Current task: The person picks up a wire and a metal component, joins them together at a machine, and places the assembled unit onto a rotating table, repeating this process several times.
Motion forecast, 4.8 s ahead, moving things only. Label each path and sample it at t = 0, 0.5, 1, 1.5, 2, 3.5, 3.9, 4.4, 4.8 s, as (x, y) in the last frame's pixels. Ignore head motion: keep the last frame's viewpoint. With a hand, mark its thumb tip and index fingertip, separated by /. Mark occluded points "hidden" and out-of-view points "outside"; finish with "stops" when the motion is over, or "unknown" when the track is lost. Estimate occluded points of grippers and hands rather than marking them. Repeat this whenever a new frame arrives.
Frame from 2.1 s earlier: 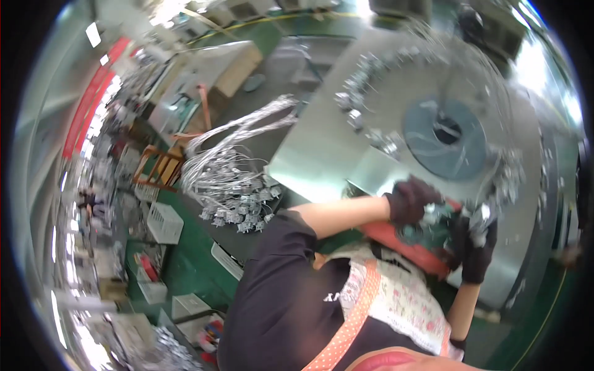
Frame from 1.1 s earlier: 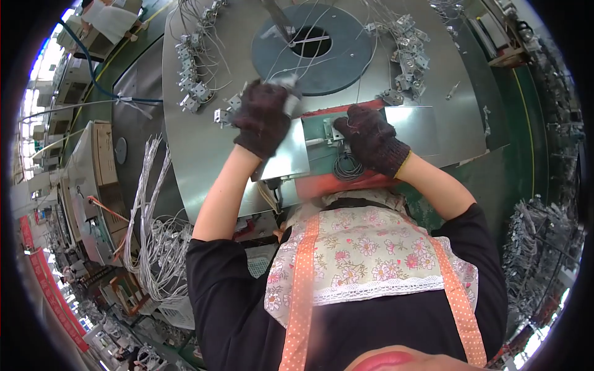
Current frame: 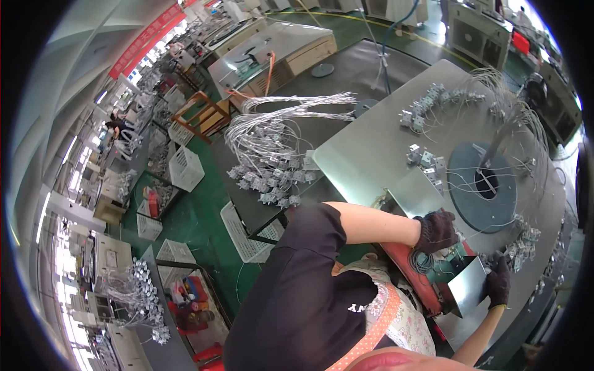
metal thermostat with capillary wire: (447, 250) (446, 250) (446, 251) (446, 247) (444, 249) (444, 248) (444, 249) (459, 217) (438, 140)
metal thermostat with capillary wire: hidden hidden hidden (525, 297) (506, 291) (499, 254) (494, 255) (492, 263) (438, 241)
left hand: (443, 242)/(447, 235) (439, 249)/(449, 235) (441, 251)/(453, 236) (438, 248)/(452, 234) (436, 245)/(447, 233) (436, 251)/(450, 236) (434, 250)/(450, 238) (456, 213)/(461, 212) (437, 170)/(439, 165)
right hand: (491, 271)/(496, 253) (491, 263)/(492, 255) (490, 260)/(494, 255) (521, 302)/(522, 291) (503, 292)/(513, 278) (491, 267)/(505, 235) (486, 268)/(502, 237) (481, 270)/(493, 255) (442, 252)/(447, 241)

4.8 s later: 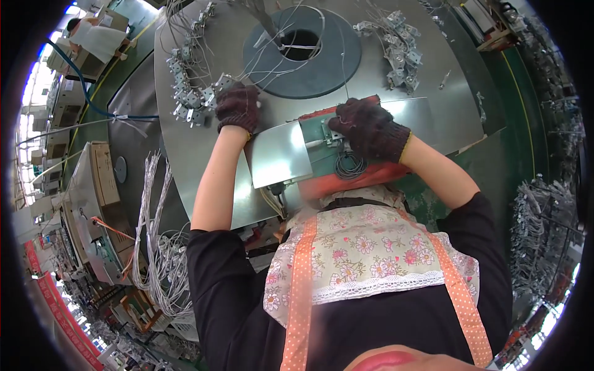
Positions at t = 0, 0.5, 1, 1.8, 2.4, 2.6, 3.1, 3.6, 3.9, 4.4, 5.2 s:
metal thermostat with capillary wire: (224, 85) (246, 97) (246, 97) (246, 97) (246, 97) (246, 97) (246, 97) (246, 97) (246, 97) (246, 97) hidden
metal thermostat with capillary wire: (336, 137) (335, 134) (337, 135) (344, 134) (336, 134) (338, 134) (336, 131) (333, 132) (336, 133) (334, 131) (226, 96)
metal thermostat with capillary wire: hidden hidden hidden hidden (443, 130) (431, 119) (416, 113) (408, 103) (404, 102) (410, 117) (367, 116)
left hand: (256, 99)/(252, 95) (319, 129)/(319, 113) (337, 141)/(330, 118) (344, 139)/(337, 120) (337, 138)/(329, 115) (343, 140)/(332, 114) (335, 139)/(334, 113) (336, 138)/(330, 116) (340, 141)/(336, 119) (338, 143)/(333, 120) (269, 103)/(264, 96)
right hand: (350, 137)/(341, 127) (340, 142)/(331, 116) (396, 110)/(388, 96) (427, 106)/(424, 99) (466, 131)/(424, 102) (452, 115)/(408, 100) (434, 124)/(396, 88) (414, 114)/(394, 80) (410, 118)/(391, 80) (428, 132)/(398, 98) (376, 127)/(364, 99)

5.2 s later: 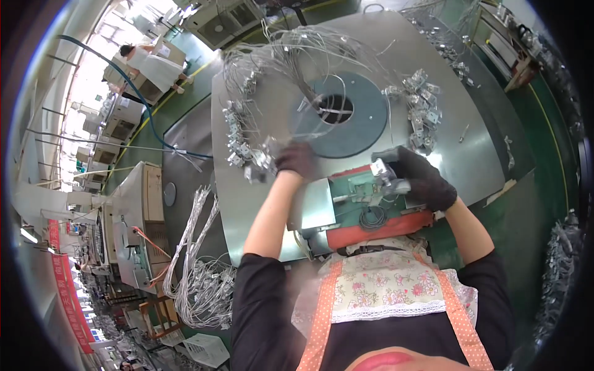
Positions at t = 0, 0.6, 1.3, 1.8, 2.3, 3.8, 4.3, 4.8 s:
metal thermostat with capillary wire: (383, 173) (357, 188) (377, 198) (368, 186) stops
metal thermostat with capillary wire: hidden hidden hidden hidden hidden (425, 160) (433, 166) (438, 163)
left hand: (308, 158)/(305, 151) (312, 158)/(309, 150) (367, 201)/(369, 182) (367, 193)/(359, 171) (367, 195)/(357, 175) (361, 192)/(356, 170) (363, 194)/(360, 172) (359, 193)/(359, 177)
right hand: (391, 182)/(381, 157) (372, 188)/(364, 181) (377, 188)/(365, 170) (425, 141)/(420, 130) (452, 139)/(452, 121) (447, 154)/(409, 138) (445, 176)/(417, 146) (458, 177)/(425, 145)

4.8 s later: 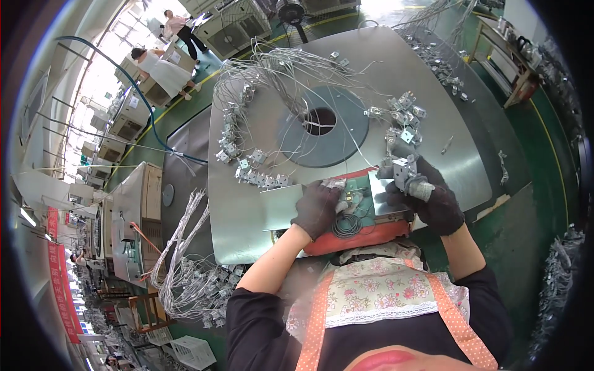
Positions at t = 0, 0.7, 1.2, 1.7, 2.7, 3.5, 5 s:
metal thermostat with capillary wire: (343, 199) (311, 189) (285, 181) stops
metal thermostat with capillary wire: (405, 173) (339, 197) (338, 196) (347, 207) hidden (337, 199) (341, 200)
metal thermostat with capillary wire: hidden hidden hidden hidden hidden (436, 124) (385, 162)
left hand: (339, 204)/(340, 189) (295, 169)/(293, 162) (310, 174)/(306, 166) (344, 210)/(346, 193) (345, 204)/(341, 181) (338, 202)/(334, 181) (342, 205)/(339, 183)
right hand: (422, 185)/(394, 156) (352, 202)/(343, 193) (346, 204)/(336, 185) (350, 210)/(334, 184) (392, 152)/(377, 128) (432, 122)/(436, 103) (395, 157)/(369, 139)

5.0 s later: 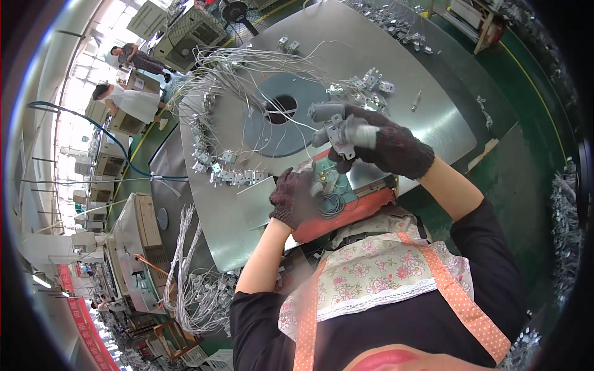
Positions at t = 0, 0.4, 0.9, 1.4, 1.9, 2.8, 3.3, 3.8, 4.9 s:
metal thermostat with capillary wire: (317, 182) (319, 183) (320, 182) (315, 159) (293, 165) (254, 177) stops
metal thermostat with capillary wire: (340, 135) (326, 137) (262, 159) (299, 162) (285, 182) (307, 181) (317, 179) stops
metal thermostat with bluish plate and wire: (363, 98) (363, 98) (363, 98) (363, 98) (363, 98) (363, 98) (363, 98) (363, 98) (380, 82)
left hand: (321, 187)/(313, 166) (325, 189)/(315, 165) (324, 190)/(317, 173) (319, 163)/(317, 148) (270, 168)/(268, 164) (317, 188)/(321, 173) (325, 188)/(312, 165) stops
right hand: (347, 127)/(319, 115) (350, 153)/(320, 119) (340, 160)/(317, 125) (357, 160)/(351, 127) (325, 178)/(315, 172) (323, 193)/(304, 174) (347, 137)/(345, 121) (373, 88)/(365, 76) (381, 89)/(373, 76)

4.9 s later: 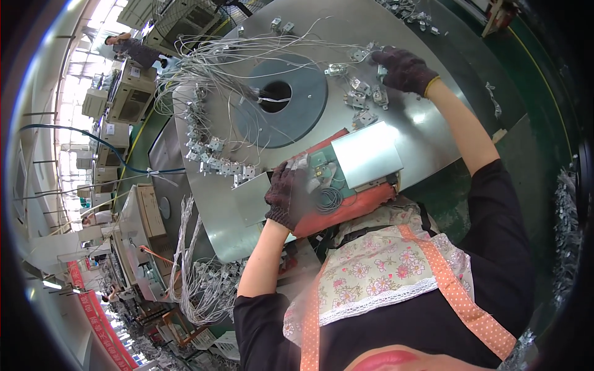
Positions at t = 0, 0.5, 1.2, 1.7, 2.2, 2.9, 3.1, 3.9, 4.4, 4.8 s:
metal thermostat with capillary wire: (314, 178) (283, 201) (308, 189) (316, 183) (258, 176) (213, 171) (218, 161) stops
metal thermostat with bluish plate and wire: (380, 70) (373, 73) (356, 81) (356, 81) (356, 81) (356, 81) (356, 81) (356, 81) (356, 81) (362, 40)
left hand: (321, 180)/(307, 156) (320, 174)/(314, 156) (317, 184)/(304, 160) (319, 182)/(307, 158) (296, 156)/(284, 142) (274, 161)/(264, 161) (283, 155)/(273, 145) (311, 64)/(313, 60) (312, 63)/(312, 59) (312, 58)/(317, 59)
right hand: (381, 74)/(373, 59) (366, 117)/(354, 106) (367, 94)/(360, 80) (373, 86)/(372, 60) (368, 91)/(361, 58) (373, 62)/(376, 46) (365, 56)/(371, 38) (361, 39)/(349, 21) (354, 104)/(351, 84) (374, 96)/(366, 82)

